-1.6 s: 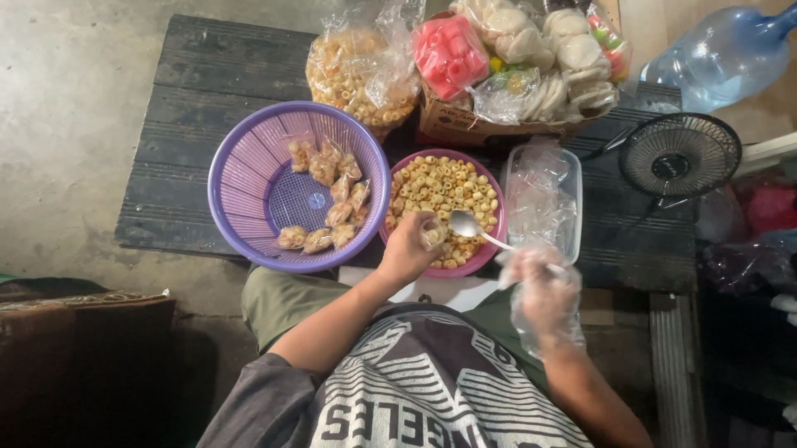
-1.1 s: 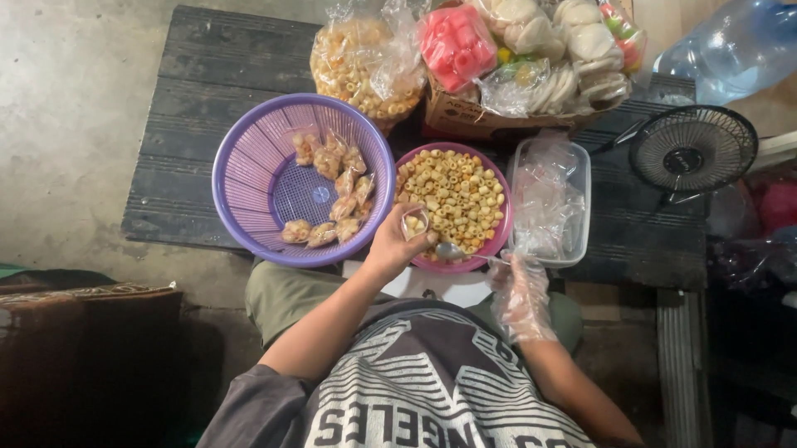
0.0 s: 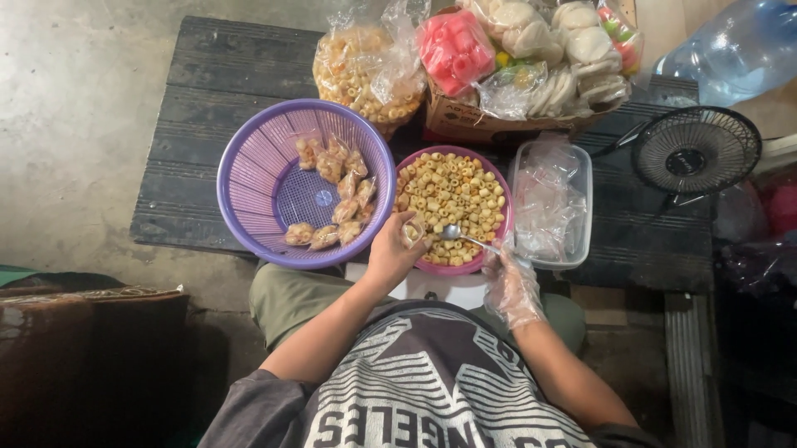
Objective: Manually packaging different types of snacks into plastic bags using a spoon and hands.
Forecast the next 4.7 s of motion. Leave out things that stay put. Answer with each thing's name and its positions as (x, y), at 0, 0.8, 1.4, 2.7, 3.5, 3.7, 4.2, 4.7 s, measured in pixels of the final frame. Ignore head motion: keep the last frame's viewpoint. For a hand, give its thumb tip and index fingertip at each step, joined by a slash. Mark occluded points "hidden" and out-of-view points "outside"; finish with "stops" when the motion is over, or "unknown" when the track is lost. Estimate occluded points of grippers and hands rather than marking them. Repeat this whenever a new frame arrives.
metal spoon: (476, 241) (496, 238) (496, 238) hidden hidden (433, 224) stops
small clear plastic snack bag: (412, 233) (448, 232) (440, 221) (452, 245) (452, 237) (457, 238) (453, 246) (452, 256)
left hand: (429, 242)/(413, 213) (445, 248)/(444, 216) (454, 235)/(443, 199) (459, 256)/(465, 230) (466, 263)/(461, 243) (465, 261)/(458, 248) (466, 278)/(450, 254) (462, 249)/(457, 251)
right hand: (502, 247)/(500, 241) (519, 231)/(512, 237) (528, 232)/(514, 245) (464, 240)/(471, 223) (459, 231)/(474, 235) (470, 228)/(485, 235) (457, 244)/(470, 253) (458, 241)/(463, 239)

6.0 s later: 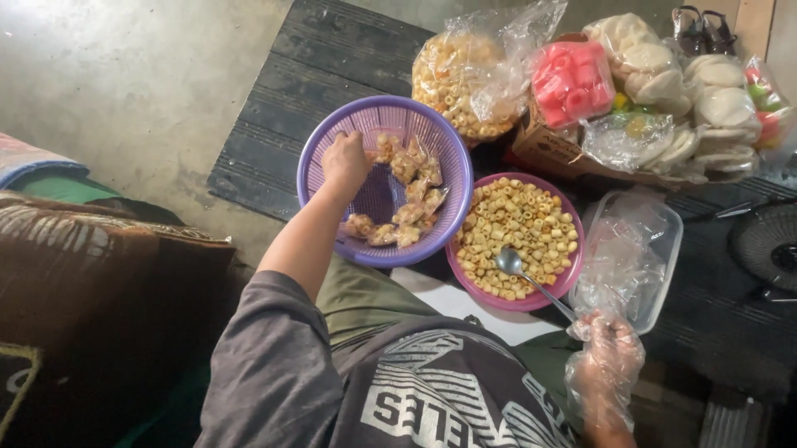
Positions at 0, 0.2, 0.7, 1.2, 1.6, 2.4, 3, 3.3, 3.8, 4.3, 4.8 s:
small clear plastic snack bag: hidden hidden hidden hidden hidden (556, 276) (527, 276) (523, 291) (517, 288) (508, 301) (488, 267)
left hand: (364, 158)/(358, 146) (358, 157)/(356, 141) (390, 161)/(380, 149) (446, 239)/(437, 213) (450, 246)/(441, 218) (554, 281)/(545, 263) (532, 296)/(525, 245) (544, 326)/(544, 268) (519, 300)/(521, 274) (510, 317)/(513, 292) (504, 282)/(505, 254)
right hand: (597, 327)/(586, 317) (594, 323)/(586, 315) (595, 310)/(591, 314) (613, 277)/(637, 270) (580, 287)/(592, 270) (578, 272)/(583, 257) (557, 275)/(559, 279) (536, 286)/(533, 277) (532, 287)/(531, 282) (523, 322)/(528, 305) (536, 328)/(533, 331)

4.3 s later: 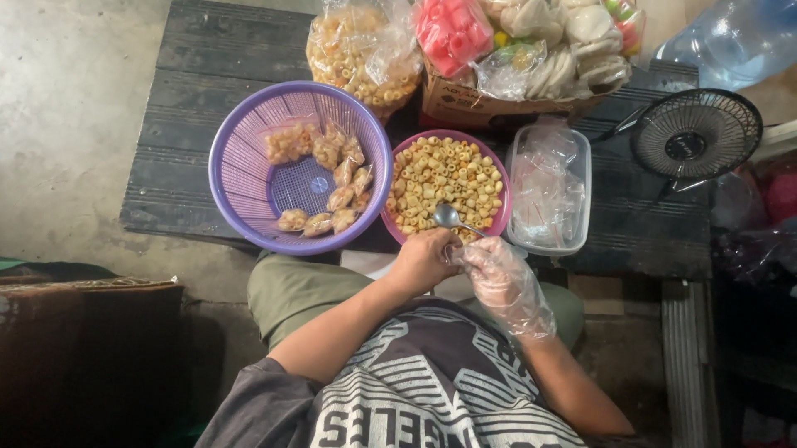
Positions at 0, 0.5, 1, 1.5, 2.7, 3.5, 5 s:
metal spoon: (471, 229) (471, 229) (476, 227) (485, 195) (492, 213) (503, 214) (482, 190)
small clear plastic snack bag: (453, 254) (428, 227) (415, 235) (412, 239) (422, 225) (445, 234) (422, 234)
left hand: (462, 270)/(458, 246) (445, 236)/(440, 210) (439, 247)/(425, 223) (435, 249)/(424, 224) (436, 233)/(428, 211) (450, 244)/(446, 220) (441, 244)/(430, 218)
right hand: (470, 268)/(469, 250) (483, 271)/(483, 275) (514, 236)/(506, 238) (499, 216)/(492, 217) (531, 222)/(522, 225) (541, 193)/(530, 208) (514, 194)/(503, 194)

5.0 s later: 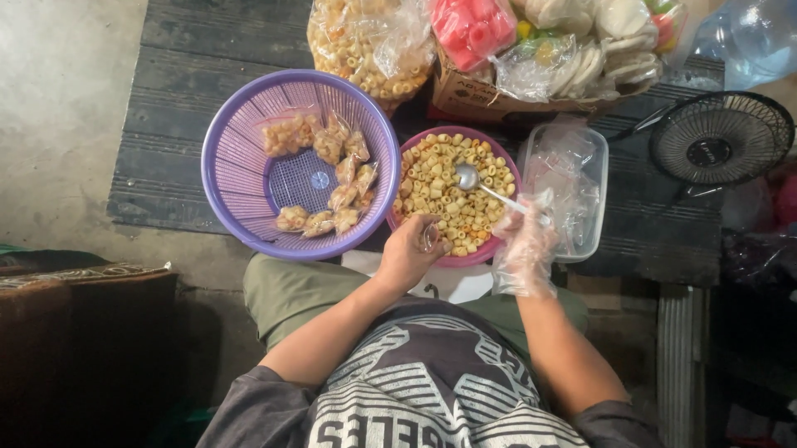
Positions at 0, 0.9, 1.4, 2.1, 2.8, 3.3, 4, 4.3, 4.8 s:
metal spoon: (496, 194) (493, 197) (509, 222) (520, 225) (487, 229) (508, 235) (519, 233) stops
small clear plastic snack bag: (428, 236) (427, 229) (435, 221) (423, 223) (412, 237) (440, 229) (450, 223) (448, 220) (422, 217)
left hand: (449, 248)/(438, 219) (445, 238)/(431, 213) (444, 229)/(435, 209) (438, 230)/(427, 207) (427, 246)/(415, 224) (449, 236)/(439, 215) (462, 241)/(448, 210) (464, 237)/(451, 208) (449, 228)/(430, 206)
right hand: (528, 198)/(516, 197) (534, 205)/(520, 202) (558, 216)/(541, 223) (546, 241)/(551, 233) (530, 235)/(516, 234) (551, 238)/(548, 237) (562, 241)/(553, 240) (561, 241)/(552, 240) (534, 244)/(527, 244)

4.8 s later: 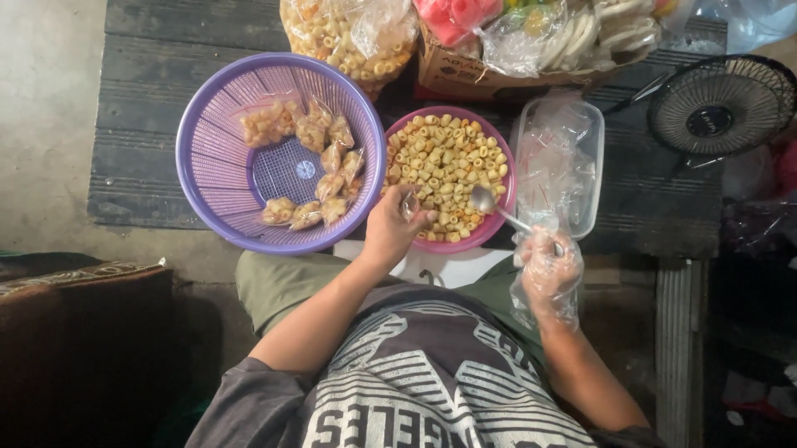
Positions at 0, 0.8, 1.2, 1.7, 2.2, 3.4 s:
metal spoon: (509, 218) (487, 159) (512, 170) (518, 192) (505, 194) (501, 216)
small clear plastic snack bag: (410, 205) (411, 227) (413, 226) (413, 229) (412, 228) (439, 214)
left hand: (438, 216)/(418, 193) (436, 238)/(420, 216) (434, 235)/(420, 213) (436, 236)/(421, 215) (435, 237)/(419, 216) (449, 227)/(437, 198)
right hand: (526, 228)/(519, 228) (514, 189)/(505, 183) (534, 195)/(528, 185) (539, 213)/(535, 204) (539, 200)/(530, 206) (537, 212)/(536, 210)

